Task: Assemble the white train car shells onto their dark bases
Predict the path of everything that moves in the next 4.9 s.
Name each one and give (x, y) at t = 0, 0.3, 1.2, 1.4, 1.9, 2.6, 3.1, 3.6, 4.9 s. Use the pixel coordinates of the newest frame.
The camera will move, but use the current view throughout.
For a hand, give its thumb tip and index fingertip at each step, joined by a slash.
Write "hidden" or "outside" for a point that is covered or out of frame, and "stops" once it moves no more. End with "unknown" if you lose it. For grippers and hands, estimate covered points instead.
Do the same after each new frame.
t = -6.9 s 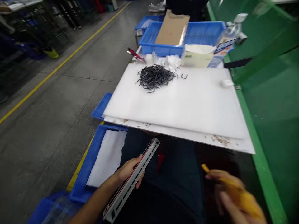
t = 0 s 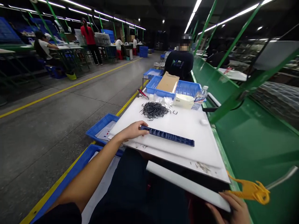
white train car shell with red stripe: hidden hidden (159, 130) (160, 130) (161, 131) (163, 131) (163, 131) (162, 131) (167, 130)
dark train car base: (167, 136) (163, 135) (159, 136) (160, 135) (161, 135) (162, 135) (162, 135) (161, 135) (165, 138)
left hand: (149, 134)/(148, 128) (142, 132)/(142, 128) (140, 131)/(140, 125) (140, 128)/(140, 122) (141, 128)/(140, 122) (140, 129)/(142, 122) (140, 130)/(141, 121) (139, 129)/(141, 120) (162, 133)/(158, 134)

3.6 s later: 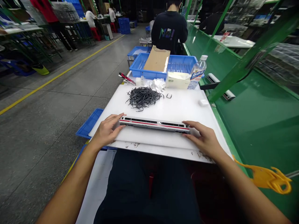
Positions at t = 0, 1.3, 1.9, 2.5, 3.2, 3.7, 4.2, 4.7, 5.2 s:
white train car shell with red stripe: (154, 124) (160, 121) (164, 128) (156, 129) (154, 130) (153, 131) (149, 149) (156, 196) (165, 190)
dark train car base: (154, 129) (159, 132) (163, 133) (157, 134) (154, 135) (153, 135) (149, 154) hidden hidden
left hand: (125, 125)/(126, 114) (153, 127)/(150, 127) (157, 131)/(159, 125) (129, 144)/(134, 128) unknown
right hand: (185, 133)/(184, 123) (192, 130)/(195, 133) (192, 127)/(195, 122) (192, 129)/(188, 118) (185, 136)/(180, 124) (186, 137)/(181, 127) (174, 154)/(171, 139) (187, 214)/(181, 189) (189, 203)/(186, 186)

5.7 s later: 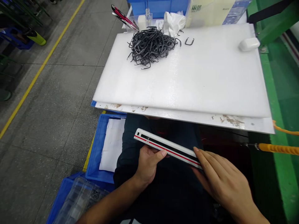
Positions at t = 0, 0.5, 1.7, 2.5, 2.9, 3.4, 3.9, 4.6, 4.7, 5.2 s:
white train car shell with red stripe: (172, 149) (168, 151) (171, 159) (178, 174) (180, 195) (175, 167) (171, 169) (158, 160) (155, 160) (144, 167)
dark train car base: hidden hidden (170, 163) (177, 175) (180, 186) (175, 169) (171, 171) (158, 164) (155, 163) (136, 168)
left hand: (167, 149)/(164, 145) (168, 150)/(167, 157) (156, 165)/(155, 140) (146, 185)/(148, 146) (145, 194)/(153, 177) (154, 190)/(153, 151) (153, 187)/(149, 159) (128, 168)/(128, 151) (127, 166)/(127, 150) (181, 191)/(177, 162)
right hand: (195, 163)/(195, 148) (190, 164)/(190, 149) (198, 177)/(188, 161) (204, 181)/(193, 171) (211, 193)/(197, 184) (195, 177)/(192, 164) (191, 178)/(189, 163) (208, 172)/(194, 155) (208, 165)/(192, 161) (183, 171)/(177, 171)

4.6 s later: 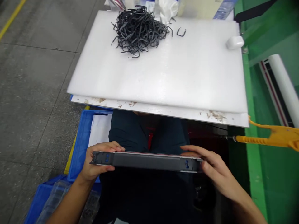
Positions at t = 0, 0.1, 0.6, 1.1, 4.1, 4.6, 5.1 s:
white train car shell with red stripe: (147, 159) (144, 159) (132, 167) (123, 170) hidden hidden hidden
dark train car base: (147, 162) (144, 162) (124, 169) (121, 173) hidden hidden hidden
small black U-shaped strip: (181, 32) (181, 32) (181, 32) (181, 32) (179, 76) (178, 73) (169, 74)
left hand: (115, 170)/(115, 151) (113, 169)/(113, 151) (170, 187)/(167, 159) (170, 181)/(166, 173) unknown
right hand: (196, 167)/(183, 150) (196, 160)/(181, 156) (172, 168)/(166, 167) (171, 178)/(165, 164) (192, 70)/(180, 74) (183, 73)/(174, 73) (169, 78)/(167, 75)

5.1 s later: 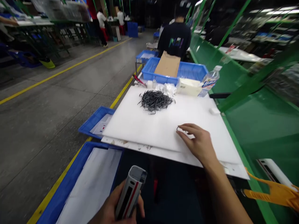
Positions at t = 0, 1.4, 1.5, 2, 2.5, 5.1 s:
white train car shell with red stripe: hidden outside outside (156, 223) (160, 221) hidden
small black U-shaped strip: (178, 129) outside outside (167, 221) hidden hidden
right hand: (179, 134)/(177, 131) outside/(166, 223) outside/(165, 223) outside/(165, 219) outside/(167, 213) (158, 108)/(158, 109)

